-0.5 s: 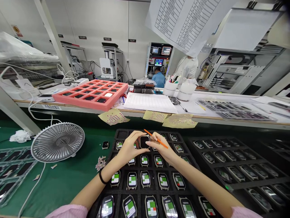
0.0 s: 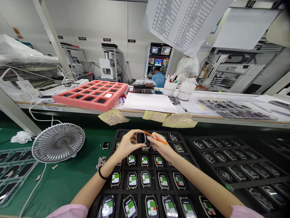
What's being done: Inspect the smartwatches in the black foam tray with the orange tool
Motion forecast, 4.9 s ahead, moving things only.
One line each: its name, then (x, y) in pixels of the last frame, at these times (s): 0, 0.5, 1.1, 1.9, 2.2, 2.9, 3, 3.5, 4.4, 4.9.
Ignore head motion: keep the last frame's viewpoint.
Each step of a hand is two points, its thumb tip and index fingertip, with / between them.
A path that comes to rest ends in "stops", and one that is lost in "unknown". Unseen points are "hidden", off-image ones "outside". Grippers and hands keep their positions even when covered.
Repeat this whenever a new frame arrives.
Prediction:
orange stick tool: (156, 138) (139, 130) (159, 131) (158, 131) (163, 134) (165, 135) stops
silver smartwatch: (140, 138) (124, 133) stops
silver smartwatch: (148, 142) (131, 134) stops
silver smartwatch: hidden hidden (143, 136) (145, 135) (146, 133) (149, 136) stops
silver smartwatch: (153, 137) (153, 137) (153, 137) (156, 136) (161, 135) (162, 137) stops
left hand: (145, 144)/(142, 132) (126, 138)/(125, 131) (140, 132)/(139, 134) (150, 135)/(149, 131) (149, 139)/(150, 130) (150, 131)/(152, 131) (151, 132)/(153, 131) (153, 136)/(153, 132) (151, 132)/(153, 131) (154, 138)/(153, 131)
right hand: (149, 136)/(156, 140) (132, 129)/(138, 131) (156, 134)/(155, 134) (155, 131)/(152, 132) (158, 135)/(157, 130) (160, 139)/(157, 133) (160, 138)/(156, 134) (160, 139)/(156, 134) (162, 137)/(157, 135) (160, 139)/(157, 133)

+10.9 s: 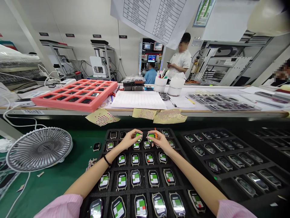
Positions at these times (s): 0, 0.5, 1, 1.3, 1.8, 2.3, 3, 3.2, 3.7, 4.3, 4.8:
orange stick tool: (156, 134) (156, 133) (156, 134) (152, 131) (151, 136) (151, 141) (151, 140) (161, 136) (163, 139) (165, 140) (162, 141)
silver smartwatch: (139, 137) (140, 133) (139, 134) (142, 136) (141, 141) (142, 143) (141, 143) (140, 140) (140, 141) stops
silver smartwatch: (151, 137) (151, 137) (151, 136) (149, 137) (146, 141) (147, 143) (146, 142) (144, 140) (144, 140) stops
left hand: (142, 136)/(142, 134) (141, 137)/(142, 128) (142, 139)/(142, 130) (144, 142)/(144, 132) (146, 146)/(148, 137) (148, 150)/(150, 138) (146, 148)/(148, 138) (146, 146)/(145, 137) (145, 147)/(144, 138) (147, 148)/(145, 140) (147, 148)/(145, 140)
right hand: (149, 137)/(149, 133) (150, 137)/(149, 132) (148, 141)/(148, 133) (151, 133)/(147, 132) (145, 142)/(143, 133) (147, 145)/(144, 139) (146, 141)/(144, 136) (164, 132)/(154, 135) (167, 135)/(157, 142) (160, 135)/(151, 142) (156, 136)/(147, 142)

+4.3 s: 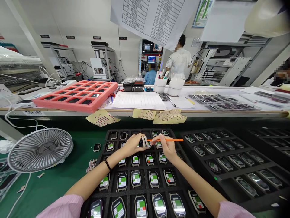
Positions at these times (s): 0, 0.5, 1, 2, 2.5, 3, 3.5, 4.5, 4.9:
orange stick tool: (165, 140) (162, 141) (165, 134) hidden hidden hidden (155, 138) (158, 138) (158, 138)
silver smartwatch: (142, 142) (142, 143) (135, 132) hidden hidden hidden hidden hidden hidden
silver smartwatch: (146, 142) (146, 142) (138, 133) hidden hidden hidden hidden hidden hidden
silver smartwatch: (155, 133) (155, 133) (156, 133) (157, 133) (156, 130) (143, 137) (140, 140) stops
silver smartwatch: (165, 133) (165, 133) (165, 133) (164, 132) (165, 129) (154, 133) (148, 139) (149, 141) (150, 141)
left hand: (147, 149)/(145, 140) (147, 149)/(146, 140) (137, 139)/(137, 131) (160, 137)/(156, 131) (156, 125)/(156, 127) (143, 132)/(144, 132) (141, 137)/(143, 134) stops
right hand: (160, 135)/(151, 142) (156, 137)/(147, 143) (162, 130)/(154, 134) (165, 128)/(163, 129) (164, 125)/(162, 126) (156, 128)/(153, 129) (148, 141)/(147, 135) (151, 140)/(149, 136) (151, 140)/(150, 136)

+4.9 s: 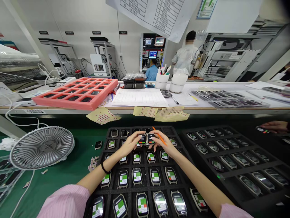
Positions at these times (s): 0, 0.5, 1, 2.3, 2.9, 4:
left hand: (142, 136)/(146, 133) (142, 136)/(145, 132) (143, 139)/(144, 131) (144, 141)/(144, 131) (141, 135)/(145, 135) (143, 138)/(144, 138)

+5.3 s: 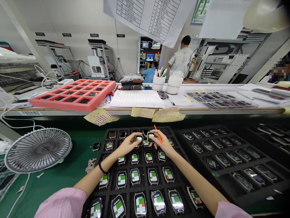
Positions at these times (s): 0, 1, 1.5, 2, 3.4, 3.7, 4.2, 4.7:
orange stick tool: (159, 135) (160, 134) (158, 134) (161, 135) (152, 142) (156, 146) (154, 145) (167, 139)
silver smartwatch: (139, 140) (139, 140) (138, 140) (139, 140) (142, 148) (143, 149) (142, 149) (141, 145)
silver smartwatch: (150, 137) (153, 138) (151, 136) (156, 140) (146, 147) (147, 148) (147, 148) (145, 144)
left hand: (141, 140)/(143, 134) (141, 139)/(142, 134) (140, 139)/(142, 135) (141, 139)/(142, 134) (142, 152)/(147, 142) (142, 153)/(149, 142) (143, 153)/(149, 142) (144, 150)/(145, 137)
right hand: (151, 136)/(151, 133) (153, 134)/(152, 134) (149, 141)/(151, 132) (153, 134)/(154, 135) (146, 147)/(141, 140) (148, 150)/(142, 142) (145, 151)/(140, 140) (170, 131)/(157, 140)

